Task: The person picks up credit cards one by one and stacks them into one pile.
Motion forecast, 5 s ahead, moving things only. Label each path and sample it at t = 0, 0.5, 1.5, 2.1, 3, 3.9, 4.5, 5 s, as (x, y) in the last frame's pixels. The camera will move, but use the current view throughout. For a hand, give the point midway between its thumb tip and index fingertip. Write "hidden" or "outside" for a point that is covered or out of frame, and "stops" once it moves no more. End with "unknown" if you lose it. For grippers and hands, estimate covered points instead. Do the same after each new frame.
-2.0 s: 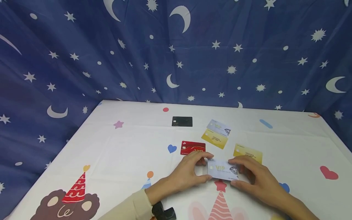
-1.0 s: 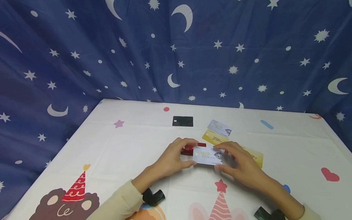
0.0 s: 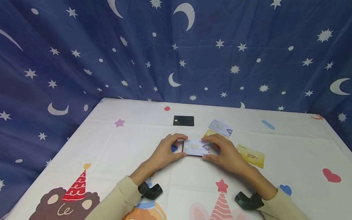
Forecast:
left hand: (186, 146) (185, 147) (185, 147) (185, 146) (183, 142) (177, 119) stops
right hand: (202, 150) (201, 151) (202, 151) (202, 151) (202, 149) (193, 126) (191, 122) (190, 121)

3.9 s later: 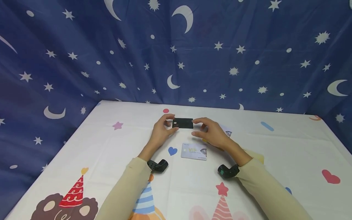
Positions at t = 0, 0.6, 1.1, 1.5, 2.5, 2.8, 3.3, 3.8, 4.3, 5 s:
black VIP card: (183, 123) (183, 123) (183, 124) (184, 124) (184, 124) (184, 124) (185, 124) (189, 123) (192, 131) (194, 143)
left hand: (176, 122) (175, 121) (176, 121) (176, 121) (177, 122) (177, 122) (177, 121) (181, 122) (184, 130) (185, 141)
right hand: (192, 128) (190, 124) (189, 123) (189, 124) (189, 123) (189, 124) (190, 123) (195, 121) (199, 130) (201, 143)

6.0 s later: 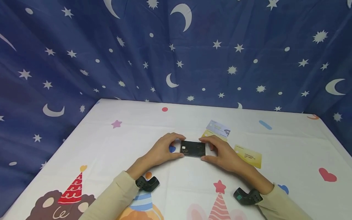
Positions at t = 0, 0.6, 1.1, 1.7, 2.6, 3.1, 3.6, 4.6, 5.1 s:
left hand: (184, 147) (184, 147) (185, 147) (183, 146) (183, 145) (183, 145) (184, 145) (234, 153) (239, 156)
right hand: (200, 149) (200, 151) (200, 151) (199, 151) (200, 151) (200, 151) (201, 151) (245, 153) (249, 157)

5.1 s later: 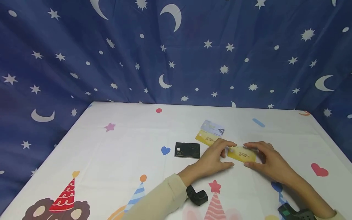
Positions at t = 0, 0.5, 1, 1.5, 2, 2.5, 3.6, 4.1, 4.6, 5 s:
yellow card: (241, 154) (242, 154) (242, 154) (240, 156) (240, 155) (236, 149) (206, 142) (194, 145) (189, 146) (188, 148)
left hand: (233, 155) (231, 154) (232, 153) (231, 152) (230, 151) (225, 145) (194, 139) (183, 142) (178, 145) (178, 147)
right hand: (243, 155) (243, 154) (242, 154) (242, 155) (242, 156) (242, 151) (216, 144) (205, 146) (199, 148) (197, 150)

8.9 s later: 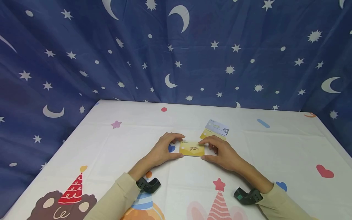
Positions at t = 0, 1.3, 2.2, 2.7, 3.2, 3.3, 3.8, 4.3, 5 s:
left hand: (183, 146) (200, 134) (208, 138) (209, 137) (209, 135) (208, 135) (207, 135) (203, 133) (198, 133)
right hand: (200, 151) (221, 142) (220, 144) (220, 143) (220, 144) (220, 144) (219, 145) (220, 143) (216, 140)

